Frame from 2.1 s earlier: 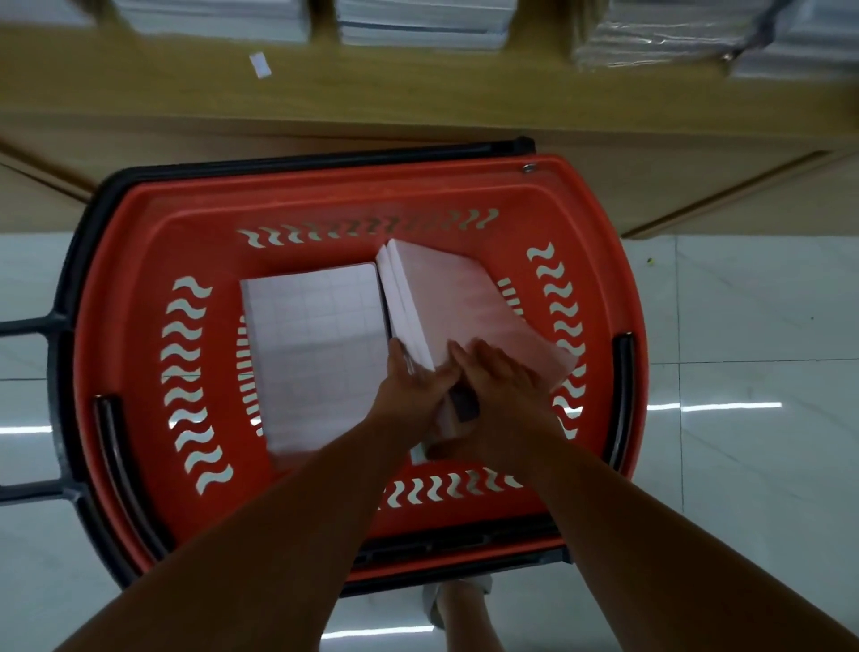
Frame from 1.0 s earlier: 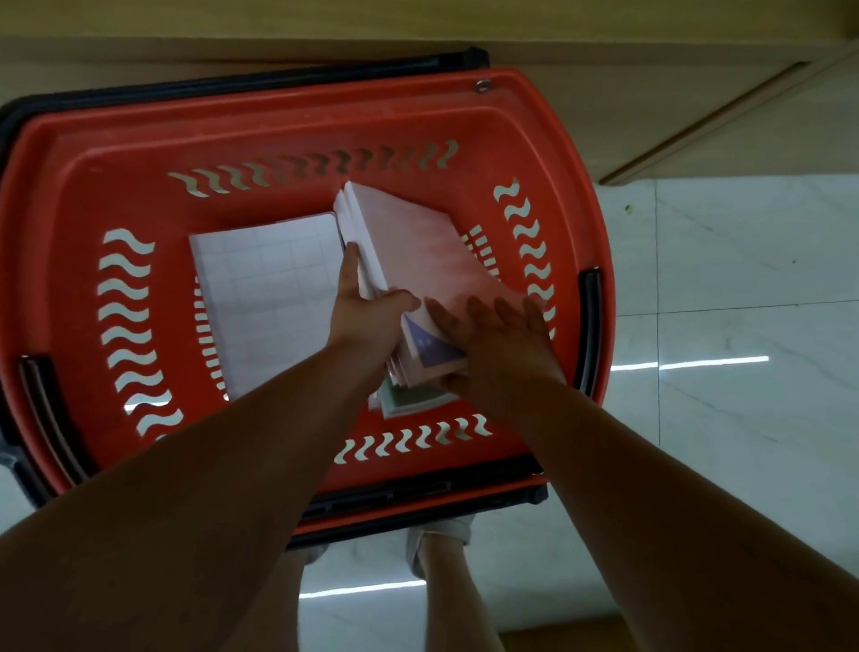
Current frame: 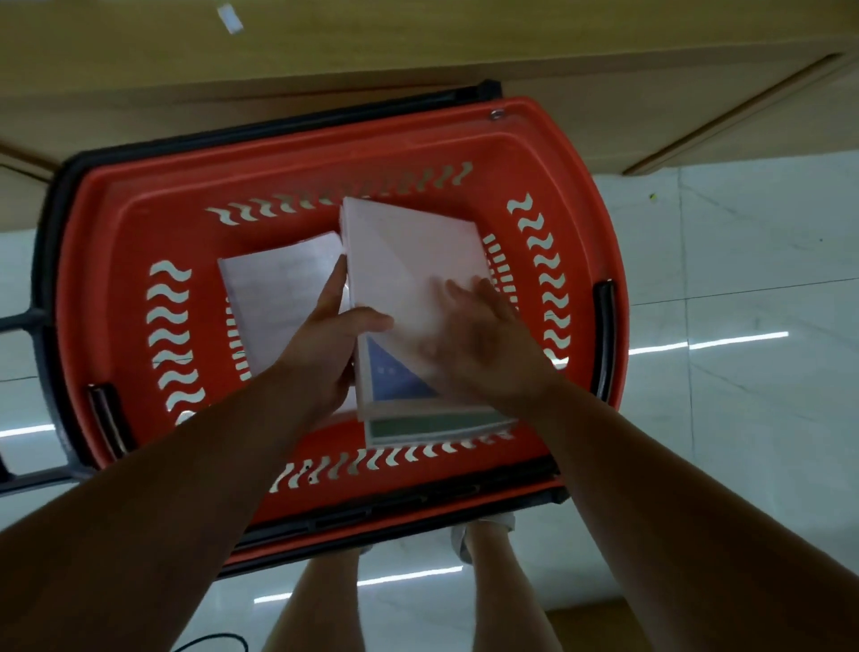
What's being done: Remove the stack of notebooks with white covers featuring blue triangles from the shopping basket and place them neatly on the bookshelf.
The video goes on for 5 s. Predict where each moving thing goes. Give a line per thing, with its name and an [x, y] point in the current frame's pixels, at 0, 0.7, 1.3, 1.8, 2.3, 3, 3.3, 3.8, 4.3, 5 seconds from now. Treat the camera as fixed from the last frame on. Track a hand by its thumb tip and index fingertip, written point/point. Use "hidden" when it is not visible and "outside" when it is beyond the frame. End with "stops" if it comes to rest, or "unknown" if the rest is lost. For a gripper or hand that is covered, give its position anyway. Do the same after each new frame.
white notebook stack with blue triangle: [421, 312] [368, 326] [306, 357] hidden hidden hidden hidden hidden hidden hidden
left hand: [388, 328]/[366, 255] [333, 347]/[323, 271] [226, 387]/[226, 279] unknown
right hand: [419, 336]/[429, 297] [401, 313]/[411, 301] [365, 320]/[388, 295] unknown

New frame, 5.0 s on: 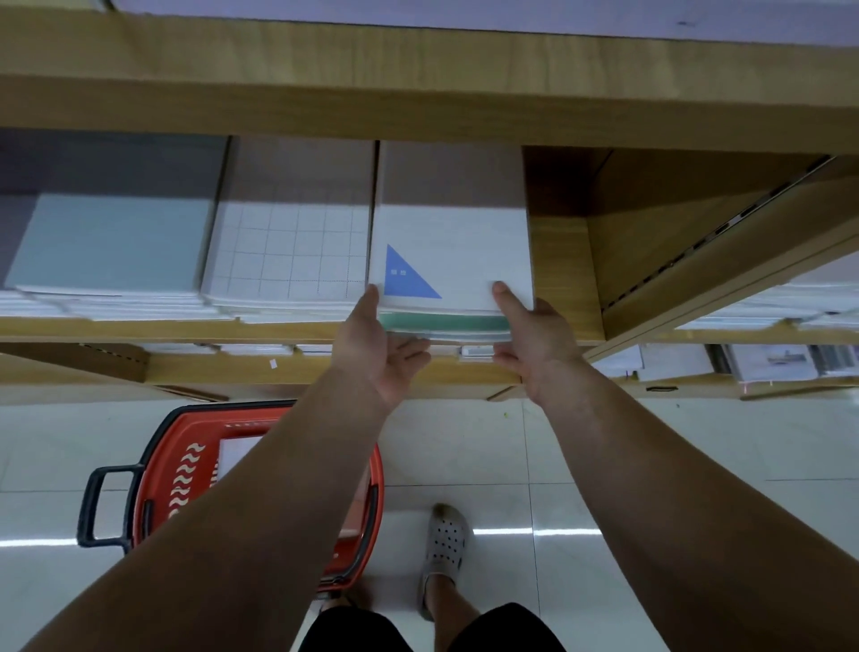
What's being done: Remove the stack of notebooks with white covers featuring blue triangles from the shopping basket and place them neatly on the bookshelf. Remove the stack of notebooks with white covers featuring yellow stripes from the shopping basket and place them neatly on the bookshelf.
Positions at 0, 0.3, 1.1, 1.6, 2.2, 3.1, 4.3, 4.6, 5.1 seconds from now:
white notebook stack with yellow stripe: [338, 493] [338, 493] [338, 493] [338, 493] [338, 493] [338, 493] [327, 485] [302, 499] [287, 488]
left hand: [378, 290]/[406, 316] [336, 304]/[400, 334] [405, 315]/[371, 275] [397, 295]/[381, 234] [240, 459]/[240, 433] [272, 512]/[269, 504] [296, 496]/[294, 471] [256, 517]/[260, 481] [235, 536]/[239, 496]
right hand: [493, 279]/[500, 308] [538, 311]/[517, 325] [496, 282]/[513, 260] [491, 258]/[505, 237] [409, 407]/[450, 384] [304, 509]/[319, 503] [330, 484]/[351, 485] [301, 474]/[338, 480] [283, 487]/[298, 472]

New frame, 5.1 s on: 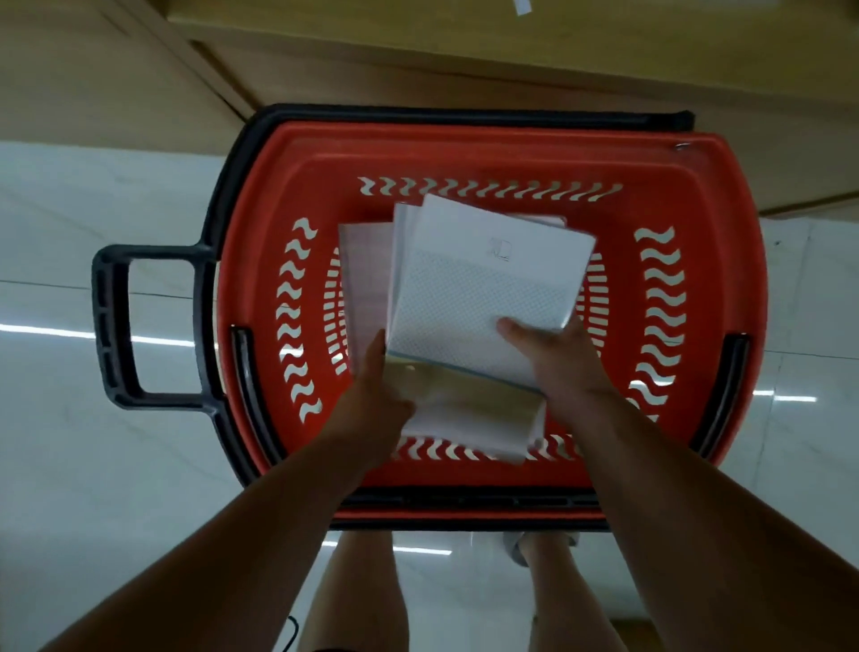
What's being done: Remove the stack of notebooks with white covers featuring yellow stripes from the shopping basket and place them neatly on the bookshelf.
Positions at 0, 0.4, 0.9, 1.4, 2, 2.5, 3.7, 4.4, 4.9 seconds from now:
white notebook stack with yellow stripe: [481, 327] [432, 305] [436, 302] [440, 304] [440, 315] [460, 313] hidden hidden hidden
left hand: [412, 403]/[408, 332] [385, 328]/[354, 312] [399, 312]/[351, 273] [411, 308]/[354, 261] [422, 312]/[373, 270] [426, 329]/[385, 249] unknown
right hand: [498, 325]/[514, 300] [455, 292]/[496, 277] [458, 286]/[512, 246] [474, 291]/[507, 261] [466, 305]/[498, 274] [470, 308]/[492, 289] unknown

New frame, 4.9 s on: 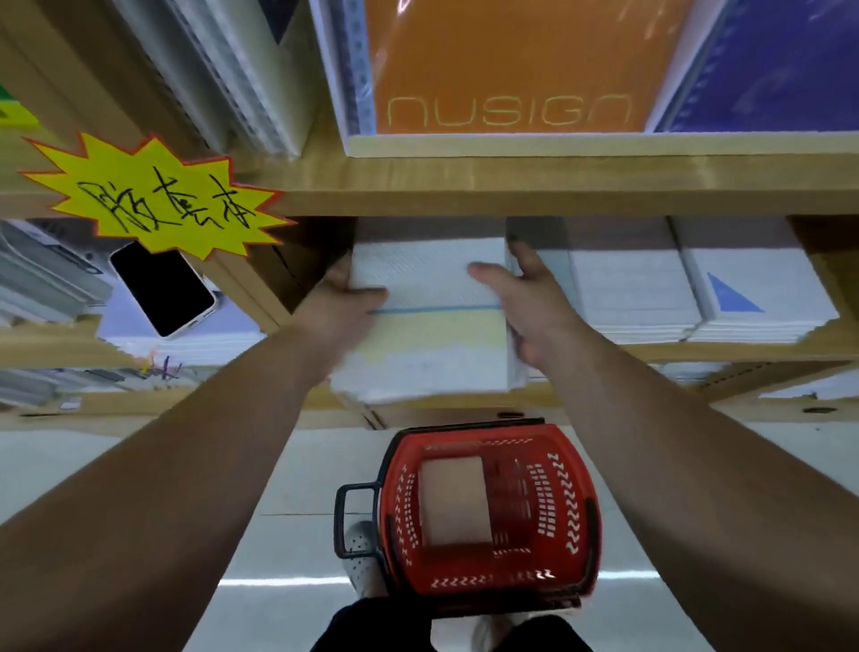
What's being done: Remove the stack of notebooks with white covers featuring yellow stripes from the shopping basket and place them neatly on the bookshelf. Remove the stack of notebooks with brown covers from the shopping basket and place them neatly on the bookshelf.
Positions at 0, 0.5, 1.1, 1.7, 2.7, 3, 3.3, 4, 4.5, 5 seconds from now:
white notebook stack with yellow stripe: [429, 304] [411, 295] [377, 261] [384, 265] [370, 259] [375, 257] [376, 255] [406, 265] stops
left hand: [389, 293]/[386, 253] [374, 348]/[383, 356] unknown
right hand: [466, 272]/[484, 244] [447, 265]/[463, 256] [419, 238]/[444, 208] [435, 251]/[448, 258] [431, 273]/[436, 254] [433, 274]/[434, 256] [433, 277]/[440, 249] [524, 404]/[518, 395] [485, 479]/[486, 475] [471, 499]/[476, 484]

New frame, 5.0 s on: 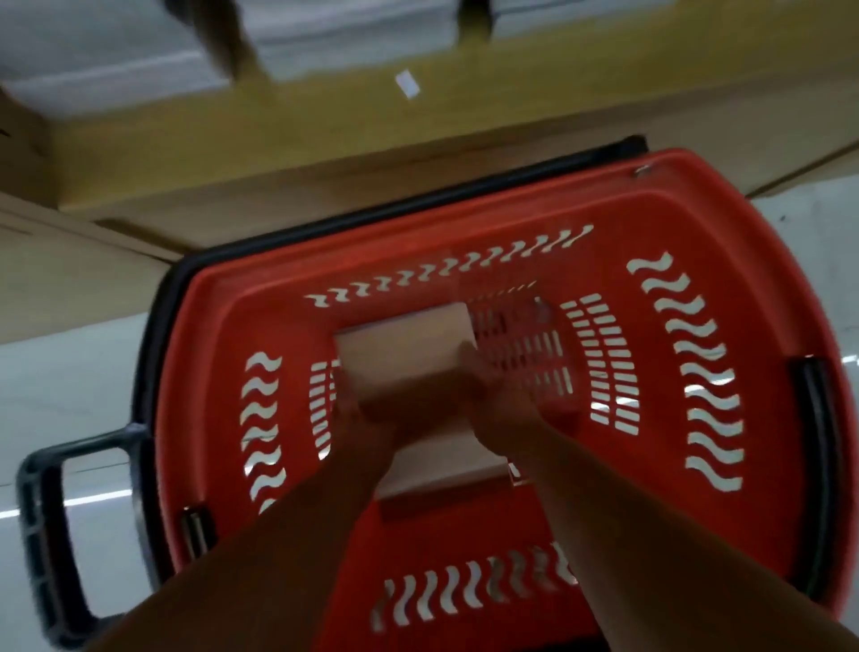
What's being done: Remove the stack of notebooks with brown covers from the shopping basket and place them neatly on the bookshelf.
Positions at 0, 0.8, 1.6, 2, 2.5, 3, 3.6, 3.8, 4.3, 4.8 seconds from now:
brown notebook stack: [419, 397] [427, 396] [462, 418] [508, 498] hidden hidden hidden hidden hidden hidden
left hand: [352, 406]/[341, 375] [406, 389]/[354, 365] [409, 393]/[364, 337] [396, 441]/[332, 289] unknown
right hand: [457, 392]/[464, 358] [457, 392]/[485, 325] [487, 389]/[513, 321] [573, 426]/[636, 298] unknown

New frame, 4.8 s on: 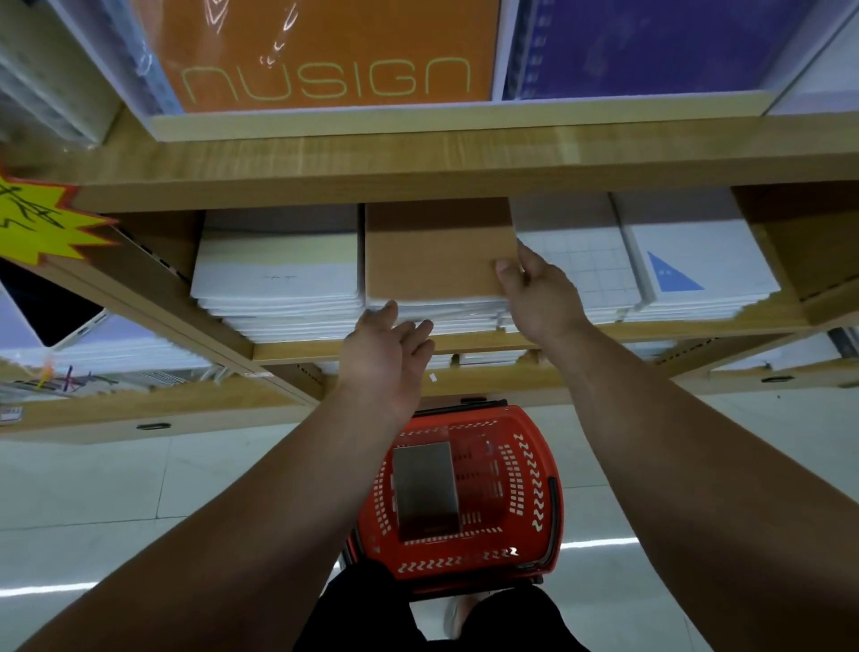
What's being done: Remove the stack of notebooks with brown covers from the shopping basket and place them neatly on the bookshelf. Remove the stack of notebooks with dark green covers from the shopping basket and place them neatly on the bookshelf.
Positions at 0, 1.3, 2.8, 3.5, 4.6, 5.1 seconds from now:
brown notebook stack: [439, 255] [436, 227] stops
dark green notebook stack: [425, 489] [425, 489] [425, 490] [425, 489] [450, 505] [567, 592]
left hand: [396, 316]/[393, 315] [400, 435]/[387, 424] [419, 476]/[402, 459] [420, 486]/[404, 463] [430, 491]/[412, 457] [517, 564]/[477, 475]
right hand: [503, 253]/[517, 231] [492, 437]/[485, 425] [438, 490]/[451, 454] [441, 483]/[454, 452] [456, 486]/[475, 449] [579, 545]/[599, 467]

